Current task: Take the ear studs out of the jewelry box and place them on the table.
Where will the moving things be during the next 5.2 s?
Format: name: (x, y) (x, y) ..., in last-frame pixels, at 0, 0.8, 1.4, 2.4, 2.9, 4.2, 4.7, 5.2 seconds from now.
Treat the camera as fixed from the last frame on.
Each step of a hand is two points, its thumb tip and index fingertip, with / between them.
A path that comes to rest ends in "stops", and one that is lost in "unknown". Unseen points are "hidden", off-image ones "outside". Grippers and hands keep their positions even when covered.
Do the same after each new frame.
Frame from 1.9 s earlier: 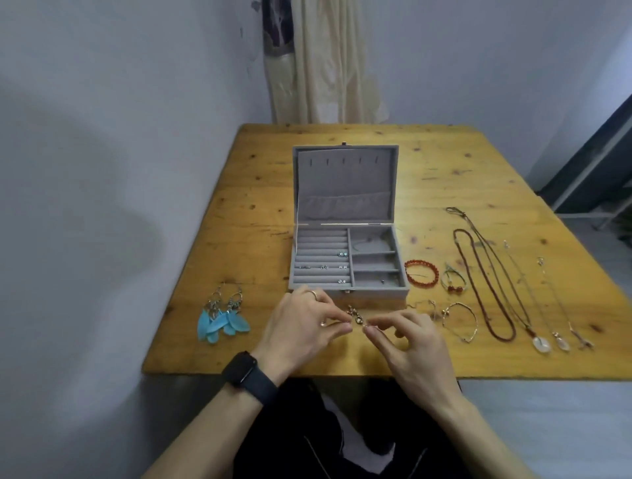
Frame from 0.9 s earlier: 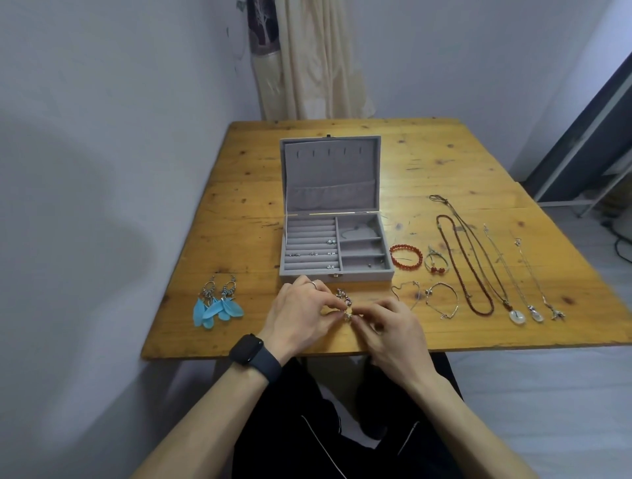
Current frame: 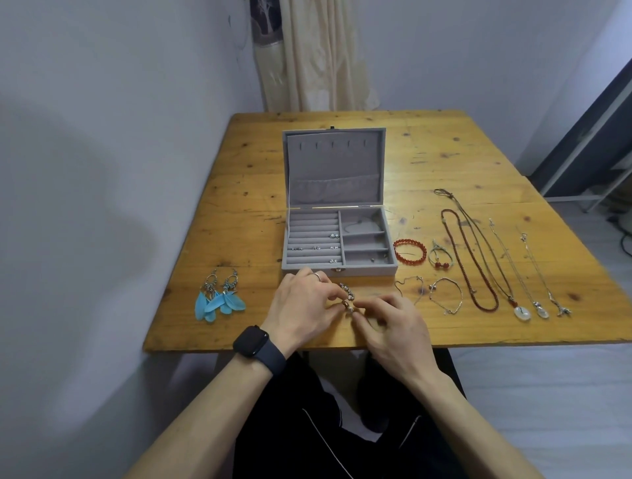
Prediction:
pale crystal ear stud: (333, 234) (333, 234) hidden (296, 239) (275, 260) (308, 321) stops
pale crystal ear stud: (337, 234) (337, 234) hidden (335, 239) (334, 228) (320, 322) stops
left hand: (351, 299)/(350, 288) (315, 266)/(321, 261) (333, 221)/(332, 219) (296, 236)/(293, 237) (273, 261)/(271, 262) (307, 318)/(302, 314) (307, 319)/(304, 311) (288, 287)/(285, 276)
right hand: (355, 316)/(355, 305) (361, 291)/(357, 276) (335, 227)/(331, 221) (333, 230)/(333, 232) (333, 226)/(335, 228) (320, 326)/(321, 319) (319, 327)/(321, 316) (321, 309)/(317, 297)

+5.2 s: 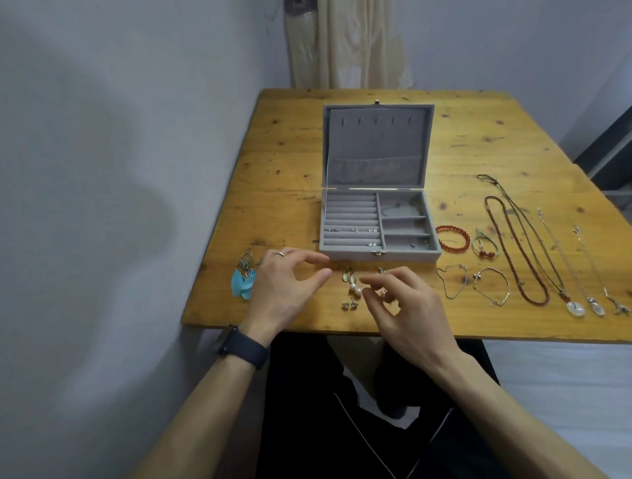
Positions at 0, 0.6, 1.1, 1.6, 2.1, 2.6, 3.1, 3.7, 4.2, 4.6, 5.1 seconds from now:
small silver ball stud: (333, 230) hidden hidden (369, 287) (384, 310) stops
small silver ball stud: (339, 230) hidden hidden (397, 282) (393, 311) stops
tiny dark ear stud: (352, 230) (352, 230) (352, 230) (352, 230) (352, 230) (352, 230) (352, 230) hidden hidden hidden (409, 273)
tiny dark ear stud: (357, 230) (357, 230) (357, 230) (357, 230) (357, 230) (357, 230) (357, 230) hidden hidden hidden (424, 276)
left hand: (330, 268)/(326, 257) (334, 224)/(331, 219) (332, 223)/(330, 224) (368, 287)/(364, 283) (383, 309)/(380, 307) (389, 308)/(382, 304) (374, 292)/(369, 283) (356, 226)/(349, 217) (355, 223)/(353, 220) (360, 223)/(355, 225) (416, 264)/(413, 260)
right hand: (364, 292)/(360, 280) (333, 223)/(331, 220) (337, 220)/(336, 222) (399, 287)/(396, 285) (395, 314)/(395, 309) (396, 312)/(394, 305) (404, 308)/(399, 301) (359, 221)/(359, 217) (355, 222)/(357, 224) (400, 241)/(400, 240) (425, 282)/(425, 278)

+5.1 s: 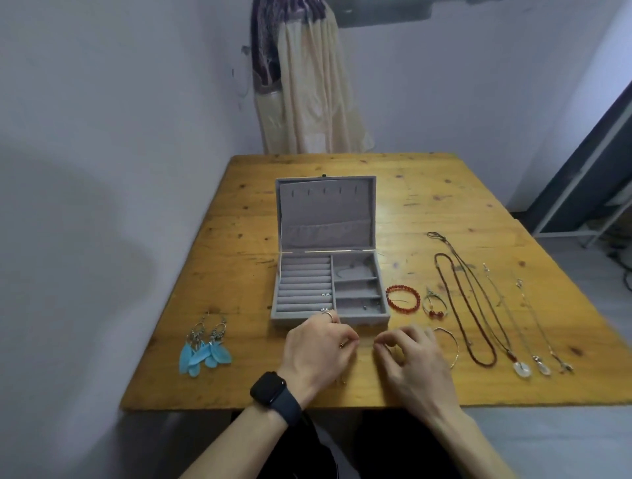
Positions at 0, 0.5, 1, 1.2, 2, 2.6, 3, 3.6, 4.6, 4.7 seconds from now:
small pearl ear stud: (323, 294) (323, 294) (323, 294) (323, 294) (323, 293) hidden hidden (367, 354) stops
small pearl ear stud: (328, 294) (328, 294) (328, 294) (328, 294) (327, 293) (352, 283) (392, 357) (371, 353) stops
left hand: (362, 332)/(361, 326) (370, 331)/(365, 324) (362, 331)/(359, 325) (346, 319)/(343, 316) (323, 287)/(323, 281) (326, 284)/(324, 284) (353, 318)/(348, 316) (372, 347)/(366, 344) stops
right hand: (376, 347)/(377, 343) (369, 343)/(371, 339) (371, 345)/(376, 336) (371, 345)/(375, 332) (323, 289)/(323, 282) (350, 282)/(351, 284) (392, 366)/(392, 360) (374, 357)/(375, 352) (372, 358)/(371, 348) (372, 358)/(371, 348)

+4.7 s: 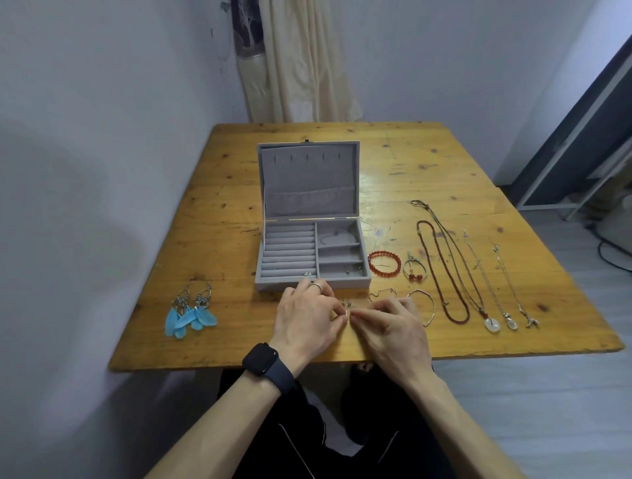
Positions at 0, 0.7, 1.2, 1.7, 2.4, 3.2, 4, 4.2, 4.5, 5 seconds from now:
silver gem ear stud: (306, 273) (306, 273) (304, 272) hidden hidden hidden (349, 339) stops
silver gem ear stud: (311, 273) (311, 273) (309, 272) (331, 297) (365, 336) (359, 330) (355, 337) stops
left hand: (351, 308)/(345, 304) (297, 265)/(298, 259) (300, 264)/(301, 262) (308, 266)/(302, 261) (303, 263)/(304, 265) (344, 330)/(341, 327) (346, 336)/(343, 336) (347, 336)/(343, 335) stops
right hand: (353, 317)/(352, 309) (326, 287)/(328, 276) (303, 267)/(309, 267) (297, 266)/(312, 266) (362, 340)/(368, 339) (358, 337)/(363, 325) (358, 339)/(359, 332) stops

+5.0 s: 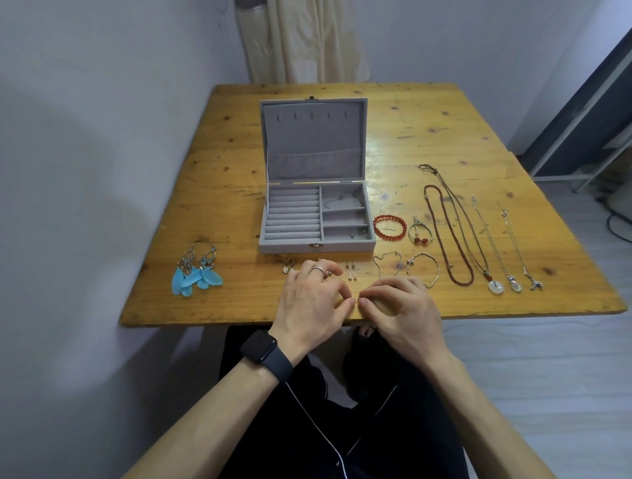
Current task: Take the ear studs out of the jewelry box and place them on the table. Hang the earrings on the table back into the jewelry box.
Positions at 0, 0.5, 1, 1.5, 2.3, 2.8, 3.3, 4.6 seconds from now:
blue petal dangle earring: (183, 276) (183, 276) (183, 276) (183, 276) (190, 273) (220, 207) (259, 159) (264, 140)
blue petal dangle earring: (207, 272) (207, 272) (207, 272) (207, 272) (199, 266) (238, 200) (280, 155) (289, 138)
left hand: (355, 296)/(346, 296) (331, 286)/(329, 277) (248, 262)/(249, 252) (177, 253)/(173, 245) (196, 228)/(197, 231) (231, 166)/(234, 162) (284, 119)/(285, 126) (272, 118)/(269, 112)
right hand: (361, 301)/(363, 294) (364, 303)/(364, 288) (320, 278)/(317, 263) (204, 241)/(216, 228) (198, 229)/(201, 235) (237, 168)/(232, 167) (290, 141)/(297, 122) (279, 115)/(279, 126)

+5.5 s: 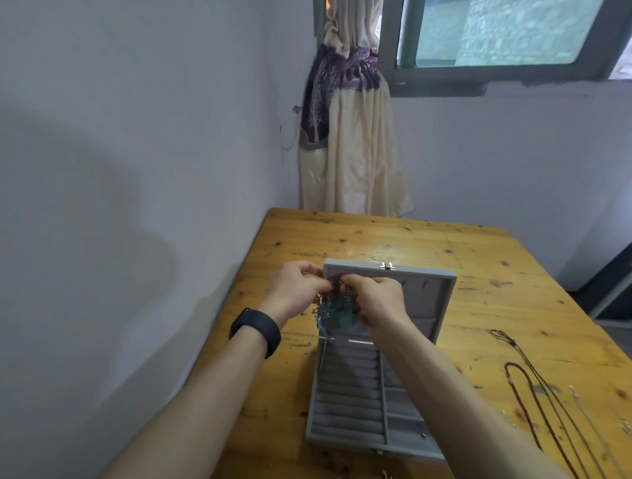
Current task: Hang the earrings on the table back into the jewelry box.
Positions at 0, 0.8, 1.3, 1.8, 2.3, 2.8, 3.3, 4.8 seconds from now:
blue petal dangle earring: (325, 309) (324, 313) (324, 315) (327, 312) (328, 314) (327, 314) (325, 313) (350, 293)
blue petal dangle earring: (346, 309) (352, 315) (345, 319) (360, 304) (365, 307) (351, 308) (345, 310) (376, 289)
left hand: (332, 283)/(329, 275) (334, 284)/(328, 276) (334, 284)/(327, 276) (335, 284)/(327, 275) (335, 285)/(328, 277) (334, 287)/(328, 278) (334, 286)/(329, 276) (368, 260)/(365, 260)
right hand: (341, 276)/(343, 289) (343, 279)/(342, 292) (346, 284)/(345, 295) (344, 306)/(352, 291) (366, 305)/(370, 302) (351, 311)/(354, 315) (340, 322)/(339, 315) (374, 284)/(373, 278)

